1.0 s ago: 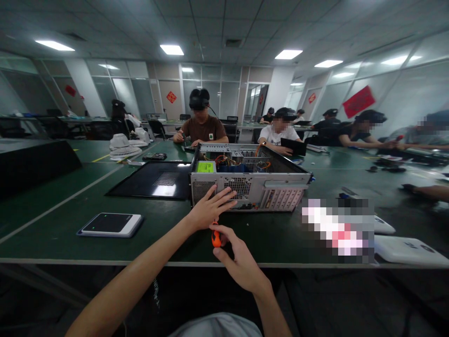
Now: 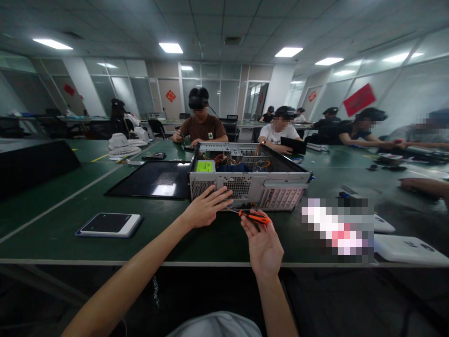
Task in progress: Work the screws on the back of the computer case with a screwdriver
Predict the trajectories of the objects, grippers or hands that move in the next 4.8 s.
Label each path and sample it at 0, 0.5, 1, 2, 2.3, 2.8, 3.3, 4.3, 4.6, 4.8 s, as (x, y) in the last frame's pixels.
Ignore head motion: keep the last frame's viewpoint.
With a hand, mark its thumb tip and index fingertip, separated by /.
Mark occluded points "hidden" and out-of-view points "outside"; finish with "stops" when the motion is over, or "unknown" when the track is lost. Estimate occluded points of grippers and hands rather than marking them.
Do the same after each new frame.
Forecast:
left hand: (215, 212)/(233, 200) (214, 210)/(231, 201) (205, 214)/(210, 214) (207, 217)/(207, 217) (207, 219)/(208, 218) (209, 221)/(210, 221) (210, 215)/(213, 209) stops
right hand: (270, 221)/(259, 212) (271, 221)/(261, 213) (278, 223)/(269, 217) (265, 216)/(257, 211) (266, 217)/(258, 213) stops

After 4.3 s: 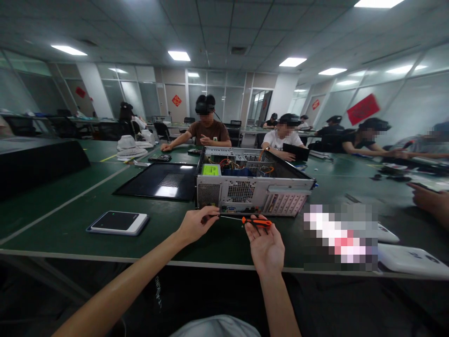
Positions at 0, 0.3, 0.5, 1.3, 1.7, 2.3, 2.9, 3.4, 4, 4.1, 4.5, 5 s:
orange and black screwdriver: (250, 221) (249, 220) (249, 220) (243, 224) (242, 223) (204, 213) (195, 212) (196, 207) stops
left hand: (216, 218)/(218, 210) (216, 218)/(218, 211) (216, 219)/(218, 211) (211, 213)/(216, 204) (209, 211)/(213, 200) (200, 189)/(202, 181) (201, 186)/(187, 167) (186, 173)/(186, 161) (225, 170)/(219, 164) stops
right hand: (271, 222)/(262, 218) (270, 221)/(261, 217) (271, 219)/(261, 221) (265, 220)/(252, 224) (260, 224)/(256, 223) (200, 235)/(198, 220) (187, 227)/(185, 212) (184, 221)/(195, 211) (192, 223)/(199, 204) (192, 223)/(195, 205) (191, 224)/(193, 202) (194, 223)/(198, 208)

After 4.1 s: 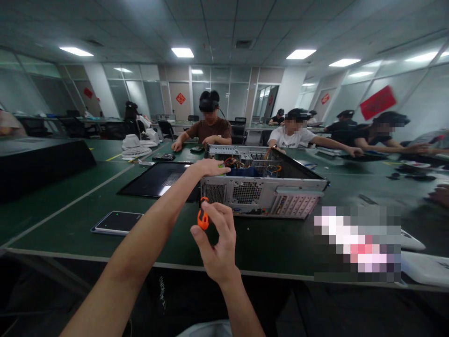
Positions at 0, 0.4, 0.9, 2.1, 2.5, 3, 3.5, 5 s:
orange and black screwdriver: (203, 211) (200, 208) (202, 208) (204, 208) (199, 213) (202, 213) (204, 211) (280, 242)
left hand: (231, 169)/(224, 163) (232, 170)/(223, 165) (231, 172)/(221, 164) (231, 172)/(221, 167) (230, 172)/(221, 167) (231, 172)/(221, 167) (231, 172)/(221, 167) (259, 237)/(254, 234)
right hand: (195, 228)/(199, 209) (194, 229)/(196, 206) (198, 227)/(202, 212) (202, 221)/(196, 210) (186, 229)/(198, 212) (189, 225)/(201, 228) (197, 220)/(197, 229) (272, 229)/(271, 232)

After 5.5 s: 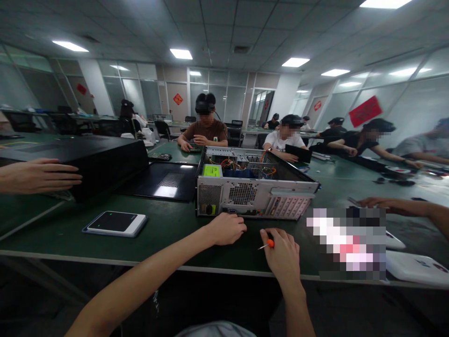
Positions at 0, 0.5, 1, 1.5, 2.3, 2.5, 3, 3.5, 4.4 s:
orange and black screwdriver: (269, 243) (265, 237) (263, 238) (264, 240) (260, 238) stops
left hand: (242, 232)/(242, 231) (237, 231)/(239, 229) (238, 231)/(238, 231) (234, 228)/(234, 228) (239, 224)/(238, 211) (239, 223)/(239, 211) (241, 223)/(238, 220) (239, 225)/(236, 220) (238, 230)/(236, 225)

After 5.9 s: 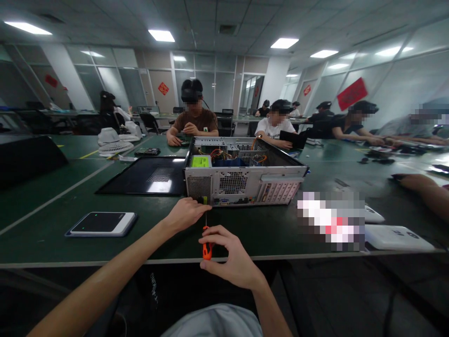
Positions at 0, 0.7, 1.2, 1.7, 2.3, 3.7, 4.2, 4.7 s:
orange and black screwdriver: (207, 240) (212, 237) stops
left hand: (202, 210)/(210, 208) (204, 208)/(218, 196) (202, 177)/(202, 178) (217, 157)/(206, 156) (217, 163)/(210, 157) stops
right hand: (200, 266)/(198, 244) (210, 259)/(205, 245) (209, 258)/(206, 241) (207, 257)/(200, 247) (208, 254)/(199, 242) (210, 252)/(202, 242) (208, 249)/(207, 232) (208, 255)/(207, 235)

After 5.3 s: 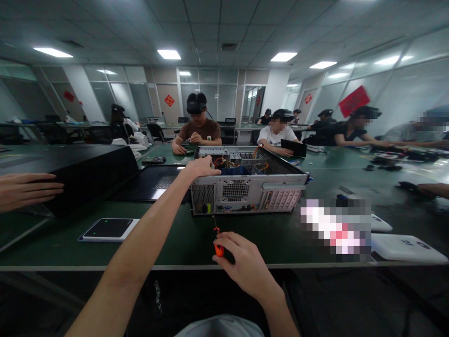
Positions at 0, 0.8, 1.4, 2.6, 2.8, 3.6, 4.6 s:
right hand: (217, 256)/(212, 246) (217, 250)/(213, 241) (217, 246)/(213, 237) (208, 245)/(206, 242) (215, 242)/(208, 243) (212, 253)/(209, 245) (217, 243)/(212, 240)

